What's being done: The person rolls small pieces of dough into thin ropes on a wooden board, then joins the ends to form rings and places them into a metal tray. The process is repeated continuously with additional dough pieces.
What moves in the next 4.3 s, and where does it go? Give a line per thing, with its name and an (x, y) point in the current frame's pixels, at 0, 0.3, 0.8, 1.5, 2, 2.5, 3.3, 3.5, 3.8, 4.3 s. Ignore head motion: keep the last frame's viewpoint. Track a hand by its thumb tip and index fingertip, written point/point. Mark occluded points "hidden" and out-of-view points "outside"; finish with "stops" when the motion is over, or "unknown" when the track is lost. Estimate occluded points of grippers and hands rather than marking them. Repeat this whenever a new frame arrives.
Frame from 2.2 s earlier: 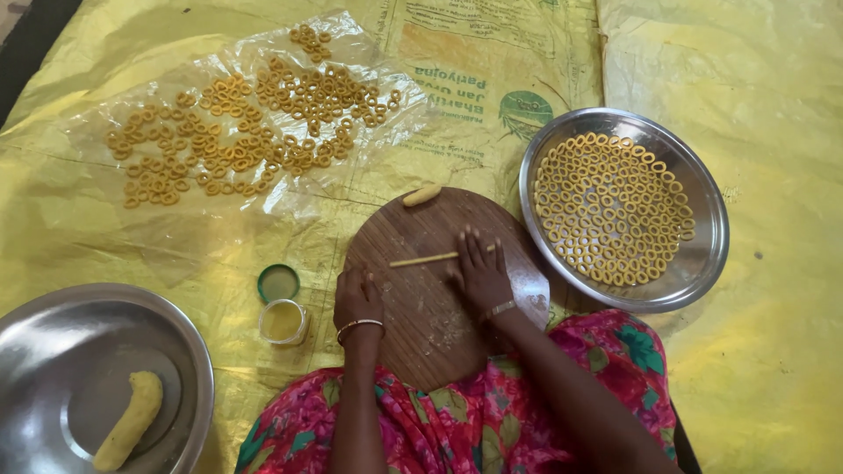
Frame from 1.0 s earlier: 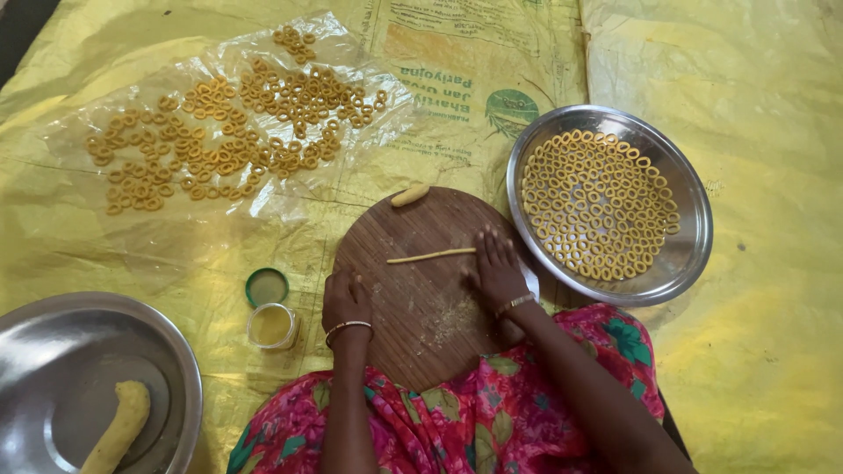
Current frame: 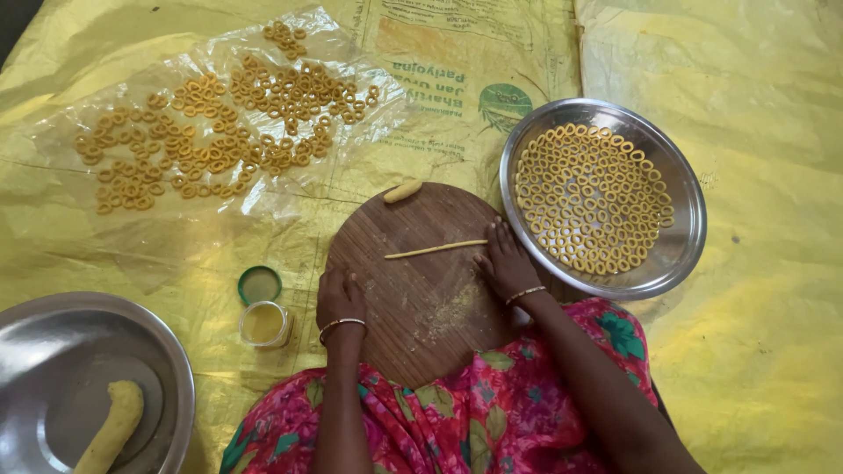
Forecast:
thin dough rope: (445, 246) (447, 262) (445, 263) (424, 253) (438, 264) (435, 268) (426, 255) (425, 248) (430, 268) (426, 263)
left hand: (351, 274)/(347, 265) (398, 286)/(389, 260) (392, 275)/(392, 266) (367, 273)/(361, 260) (361, 272)/(355, 257) (358, 273)/(350, 259) (359, 272)/(350, 259) (353, 271)/(345, 258) (344, 270)/(338, 262) (342, 273)/(335, 263)
right hand: (480, 259)/(493, 226) (506, 267)/(502, 248) (499, 255)/(499, 250) (449, 262)/(460, 229) (456, 294)/(459, 258) (450, 302)/(457, 263) (416, 282)/(426, 244) (409, 271)/(421, 234) (423, 303)/(428, 265) (387, 299)/(397, 256)

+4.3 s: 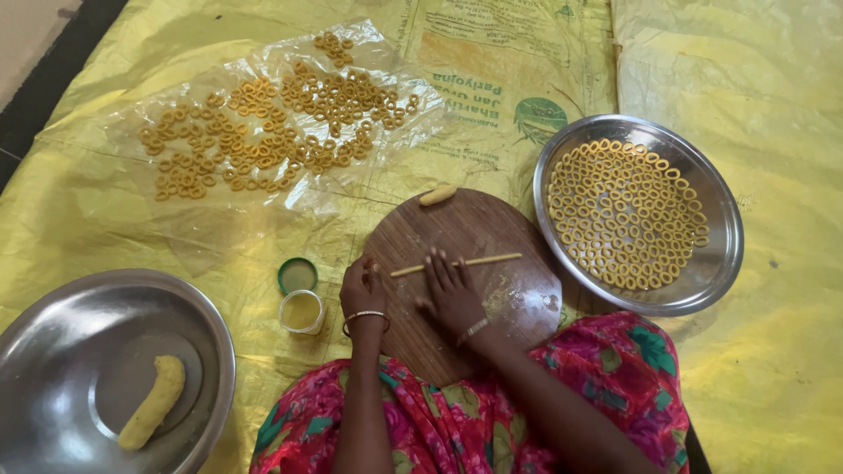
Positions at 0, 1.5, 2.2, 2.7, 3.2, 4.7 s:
thin dough rope: (456, 263) (464, 241) (469, 245) (478, 236) (483, 232) (480, 223)
left hand: (376, 266)/(370, 257) (433, 283)/(445, 285) (434, 270)/(436, 268) (439, 277)/(436, 275) (445, 278)/(442, 267) (431, 273)/(430, 268)
right hand: (417, 296)/(428, 255) (455, 306)/(453, 294) (457, 275)/(455, 269) (471, 274)/(462, 266) (454, 283)/(451, 268) (448, 269)/(444, 257)

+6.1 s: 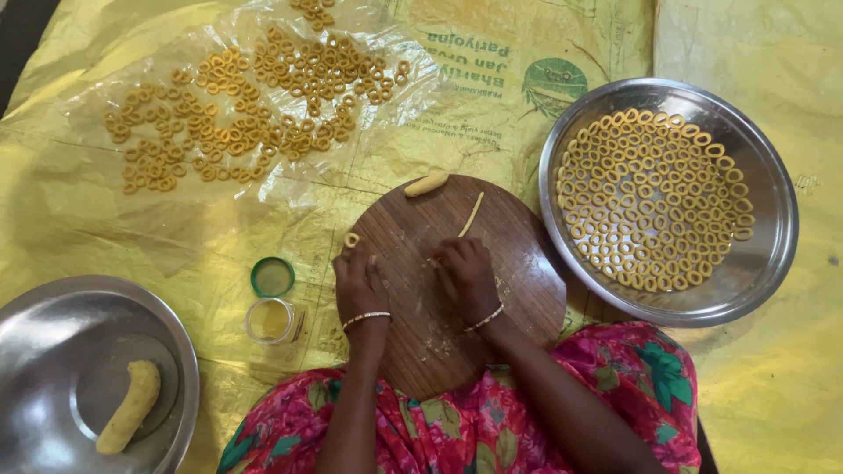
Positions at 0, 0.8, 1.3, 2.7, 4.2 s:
thin dough rope: (468, 224) (430, 247) (442, 246) (448, 239) (452, 237)
left hand: (372, 261)/(363, 242) (415, 266)/(420, 262) (424, 268)/(425, 264) (423, 276)/(414, 264) (408, 264)/(409, 262)

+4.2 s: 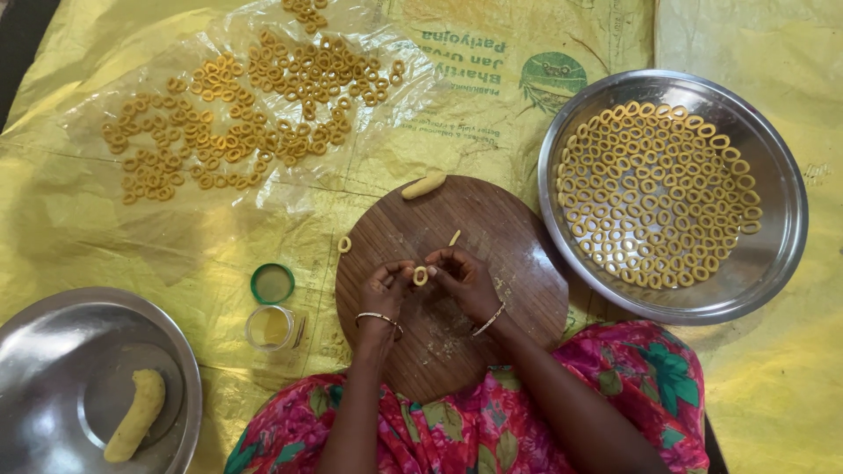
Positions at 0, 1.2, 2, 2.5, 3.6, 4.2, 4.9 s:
thin dough rope: (454, 238) (457, 239) (421, 262) (430, 269) hidden (454, 252) (454, 252)
small dough ring: (420, 275) (384, 243) stops
left hand: (411, 266)/(412, 264) (408, 263)/(398, 253) (418, 267)/(415, 260) (427, 272)/(426, 267) (413, 266)/(414, 261) (420, 271)/(423, 266) (421, 275)/(419, 259)
right hand: (432, 271)/(430, 262) (449, 252)/(452, 247) (440, 274)/(439, 269) (437, 276)/(437, 270) (443, 266)/(445, 258) (437, 271)/(433, 266) (439, 268)/(434, 263)

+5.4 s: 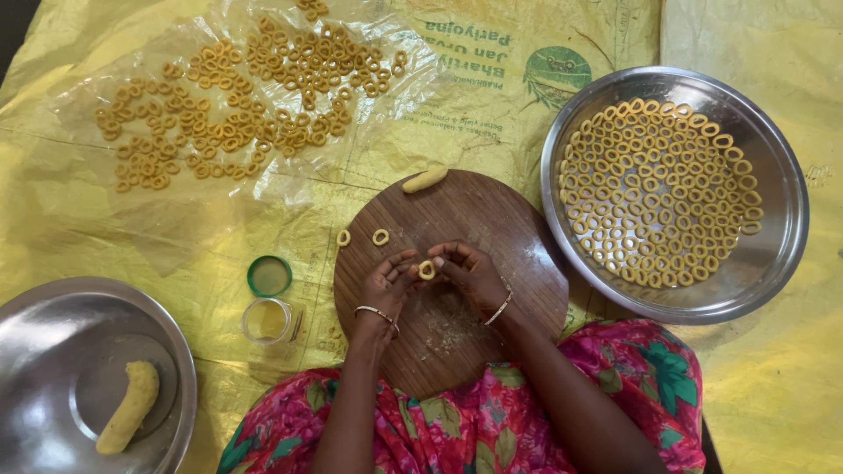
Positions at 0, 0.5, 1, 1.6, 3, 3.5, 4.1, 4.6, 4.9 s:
small dough ring: (427, 270) (428, 264) (573, 198) (569, 205) (568, 210) (565, 209) (565, 207) (561, 208) (566, 216)
left hand: (416, 266)/(415, 252) (418, 267)/(412, 251) (432, 272)/(427, 249) (433, 272)/(429, 251) (435, 274)/(429, 255) (433, 274)/(429, 256) (428, 276)/(425, 261) (380, 245)/(377, 228) (379, 240)/(374, 233)
right hand: (439, 260)/(432, 253) (439, 258)/(429, 256) (577, 202)/(583, 200) (568, 211)/(575, 212) (568, 213)/(572, 213) (569, 209)/(573, 211) (569, 209)/(571, 209) (565, 209)/(568, 210) (578, 198)/(576, 199)

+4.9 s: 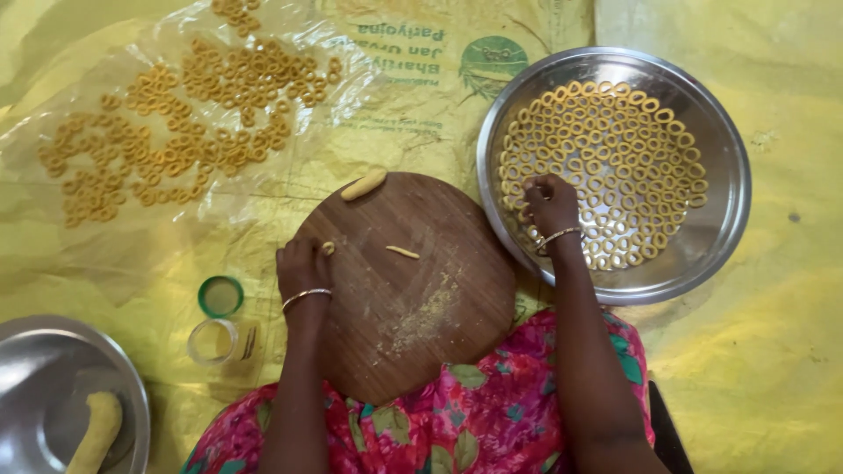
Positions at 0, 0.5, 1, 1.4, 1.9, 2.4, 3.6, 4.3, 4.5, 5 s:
small dough ring: (289, 249) (289, 249) (289, 249) (289, 249) (289, 249) (279, 251) (479, 219) (536, 221) hidden hidden
small dough ring: (328, 248) (451, 220) (536, 202) hidden hidden hidden hidden hidden hidden hidden
left hand: (324, 251)/(318, 244) (446, 227)/(443, 218) (455, 231)/(446, 218) (450, 238)/(442, 228) (443, 240)/(435, 230) (262, 243)/(259, 237) (466, 217)/(458, 207) (474, 252)/(475, 245) stops
right hand: (524, 185)/(524, 186) (467, 213)/(460, 213) (524, 208)/(531, 206) (514, 220)/(522, 215) (522, 217)/(521, 215) (520, 216)/(519, 214) (488, 216)/(481, 219) (532, 229)/(533, 229) stops

